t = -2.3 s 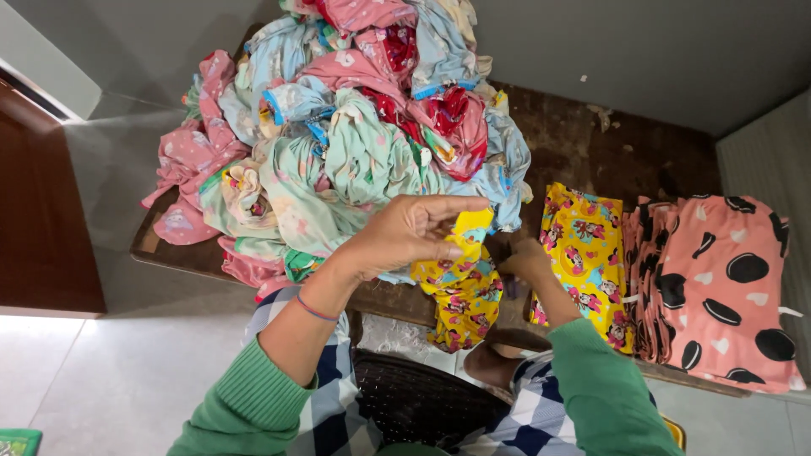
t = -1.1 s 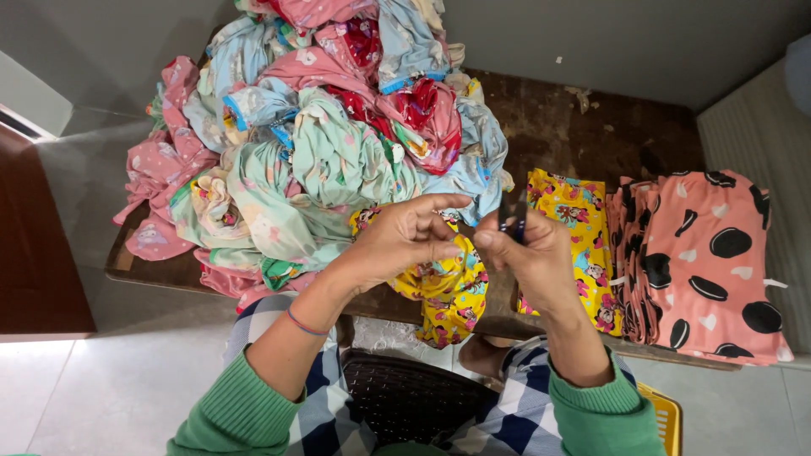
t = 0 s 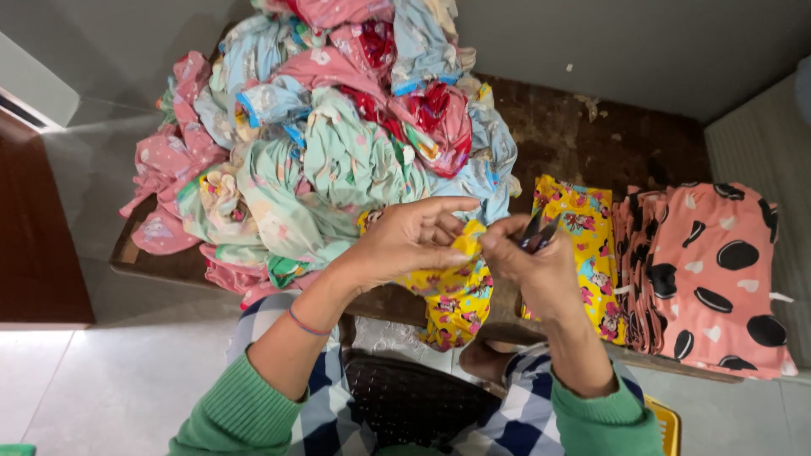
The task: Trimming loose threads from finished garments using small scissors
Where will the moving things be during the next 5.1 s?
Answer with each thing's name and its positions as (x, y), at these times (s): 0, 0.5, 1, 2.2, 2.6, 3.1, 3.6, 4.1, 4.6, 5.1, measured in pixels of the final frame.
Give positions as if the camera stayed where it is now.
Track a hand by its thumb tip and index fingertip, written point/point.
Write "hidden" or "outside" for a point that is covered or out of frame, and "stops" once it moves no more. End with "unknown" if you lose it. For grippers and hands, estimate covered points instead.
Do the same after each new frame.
yellow cartoon-print pants: (451, 279) (451, 284) (458, 283) stops
small black thread snips: (539, 232) (507, 245) (540, 242) (534, 249) (539, 250) (531, 252) (499, 247) (492, 237) stops
left hand: (460, 256)/(474, 205) (467, 244)/(487, 204) (462, 236)/(483, 202) (475, 236)/(488, 223) (478, 236)/(489, 225) (469, 225)/(474, 217) (469, 220)/(472, 215) (469, 223)/(475, 218) (471, 228)/(478, 223) (472, 231)/(478, 225)
right hand: (483, 238)/(487, 236) (470, 256)/(482, 233) (483, 259)/(505, 238) (491, 236)/(494, 227) (498, 237)/(496, 234) (517, 223)/(501, 229) (491, 236)/(489, 252) (483, 242)/(486, 255) (486, 247)/(488, 261) (488, 249)/(490, 265)

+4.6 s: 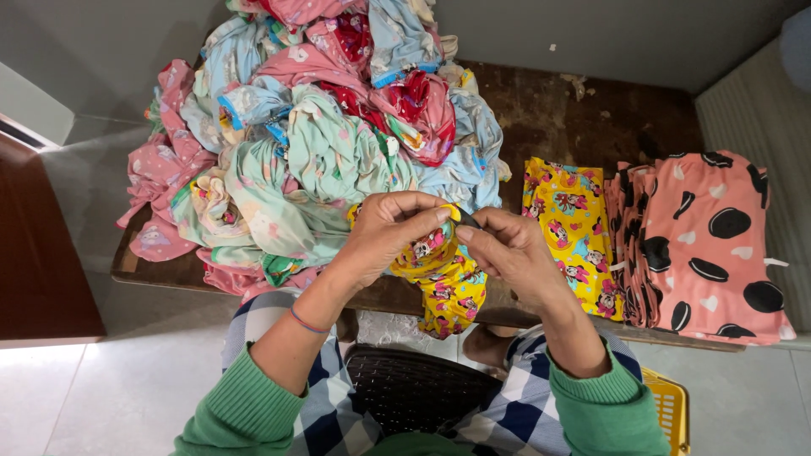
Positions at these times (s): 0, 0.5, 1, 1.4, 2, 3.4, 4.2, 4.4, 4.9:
yellow cartoon-print pants: (441, 269) (442, 269) (444, 269) (445, 273) (446, 270) (445, 268) (488, 245) (489, 243) (466, 272)
small black thread snips: (470, 223) (470, 226) (488, 231) (503, 236) (510, 238) (547, 213) (668, 200) (674, 197) (522, 240)
left hand: (445, 213)/(452, 209) (446, 217)/(452, 211) (446, 217)/(452, 210) (454, 229)/(461, 228) (451, 235)/(458, 241) (449, 218)/(455, 221) (438, 346)/(426, 320) (444, 340)/(442, 330) (478, 246)/(457, 250)
right hand: (463, 231)/(466, 245) (464, 233)/(468, 249) (477, 224)/(470, 240) (462, 247)/(461, 209) (476, 257)/(474, 251) (500, 217)/(509, 216) (644, 184)/(644, 192) (645, 185)/(643, 193) (472, 260)/(483, 228)

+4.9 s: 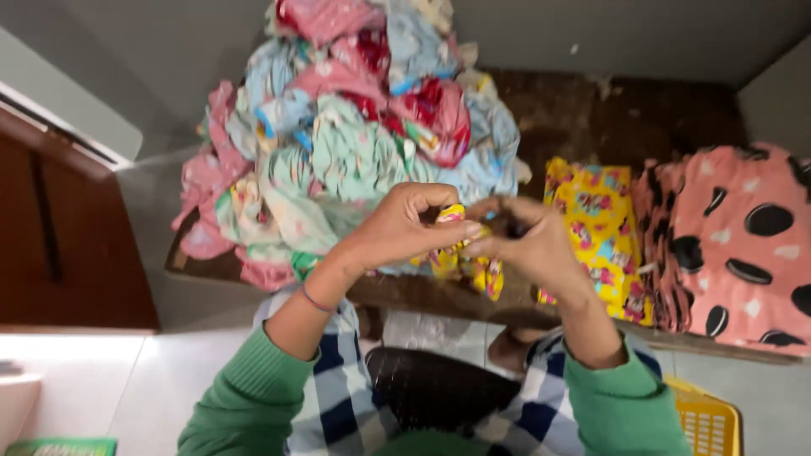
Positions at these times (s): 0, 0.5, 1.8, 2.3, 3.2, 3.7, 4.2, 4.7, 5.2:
yellow cartoon-print pants: (456, 253) (466, 225) (458, 246) (478, 221) (455, 245) (450, 236) (452, 243) stops
small black thread snips: (509, 223) (525, 201) (520, 206) (572, 171) (535, 205) (486, 211) (479, 212) (490, 214) (502, 216)
left hand: (466, 228)/(447, 232) (466, 230)/(461, 209) (468, 224)/(469, 220) (464, 236)/(469, 232) (460, 211)/(472, 215) (451, 196)/(459, 191) (455, 205)/(464, 199) (457, 207)/(465, 200) (459, 215)/(470, 212)
right hand: (463, 243)/(473, 213) (490, 215)/(494, 213) (483, 213)/(491, 211) (538, 172)/(541, 181) (498, 207)/(495, 212) (485, 219)/(483, 228) (476, 218)/(476, 232) (477, 214)/(473, 236) (466, 220)/(474, 204)

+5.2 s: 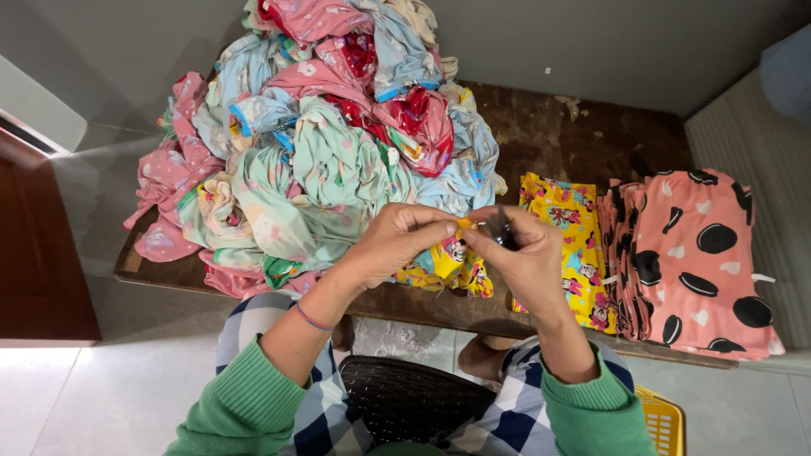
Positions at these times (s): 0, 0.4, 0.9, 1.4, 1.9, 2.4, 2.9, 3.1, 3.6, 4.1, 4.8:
yellow cartoon-print pants: (447, 261) (445, 259) (442, 255) (445, 257) (443, 257) (443, 270) (424, 299) (417, 316) (435, 441) outside outside
small black thread snips: (501, 231) (519, 241) (479, 235) (481, 233) (495, 261) (491, 267) stops
left hand: (453, 228)/(463, 225) (445, 224)/(457, 222) (446, 217)/(455, 213) (452, 221)/(460, 219) (446, 223)/(453, 222) (436, 327)/(443, 326) (404, 294)/(402, 290) (390, 267)/(390, 251) (416, 329)/(421, 299) unknown
right hand: (461, 233)/(470, 217) (474, 251)/(479, 241) (475, 251)/(473, 256) (469, 247)/(470, 253) (482, 270)/(481, 274) (497, 249)/(494, 230) (466, 248)/(472, 233) (418, 275)/(426, 237) (548, 340)/(569, 327) unknown

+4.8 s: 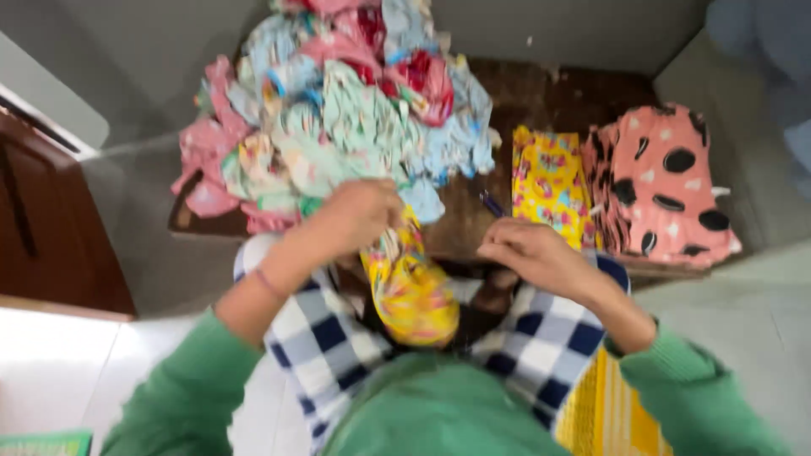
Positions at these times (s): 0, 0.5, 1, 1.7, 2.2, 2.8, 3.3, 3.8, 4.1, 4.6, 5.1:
yellow cartoon-print pants: (408, 281) (440, 248) (468, 248) (475, 238) (502, 227) (477, 234) (470, 205) (463, 217) (486, 177) (467, 247) (488, 239)
left hand: (392, 223)/(402, 237) (445, 189)/(462, 193) (461, 215)/(451, 219) (462, 168)/(454, 172) (453, 151)/(430, 165) (451, 155)/(453, 154) (396, 88)/(382, 112) (407, 116)/(408, 117) (402, 89)/(397, 118) (416, 183)/(407, 192) (431, 177)/(446, 138)
right hand: (490, 254)/(495, 261) (486, 195)/(472, 153) (533, 213)/(523, 195) (627, 217)/(623, 224) (686, 151)/(673, 153) (556, 221)/(605, 224) (550, 160)/(571, 181) (547, 186)/(580, 186) (662, 122)/(695, 118) (564, 205)/(570, 209) (593, 178)/(601, 163)

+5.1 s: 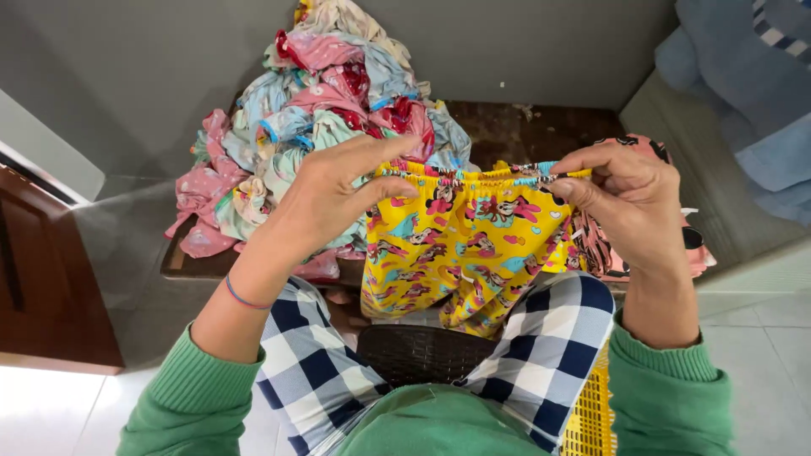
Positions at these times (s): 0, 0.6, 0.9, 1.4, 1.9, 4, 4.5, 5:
yellow cartoon-print pants: (463, 243) (464, 247) (457, 247) (499, 320) (540, 287) (476, 151) (577, 139) outside
left hand: (406, 187)/(419, 153) (401, 162)/(435, 160) (441, 175)/(455, 167) (537, 289)/(559, 296) (570, 243)/(564, 249) unknown
right hand: (553, 185)/(558, 171) (554, 179)/(551, 158) (553, 174)/(548, 155) (520, 187)/(514, 184) (548, 193)/(499, 159) (598, 184)/(608, 162) (682, 135)/(699, 123) outside

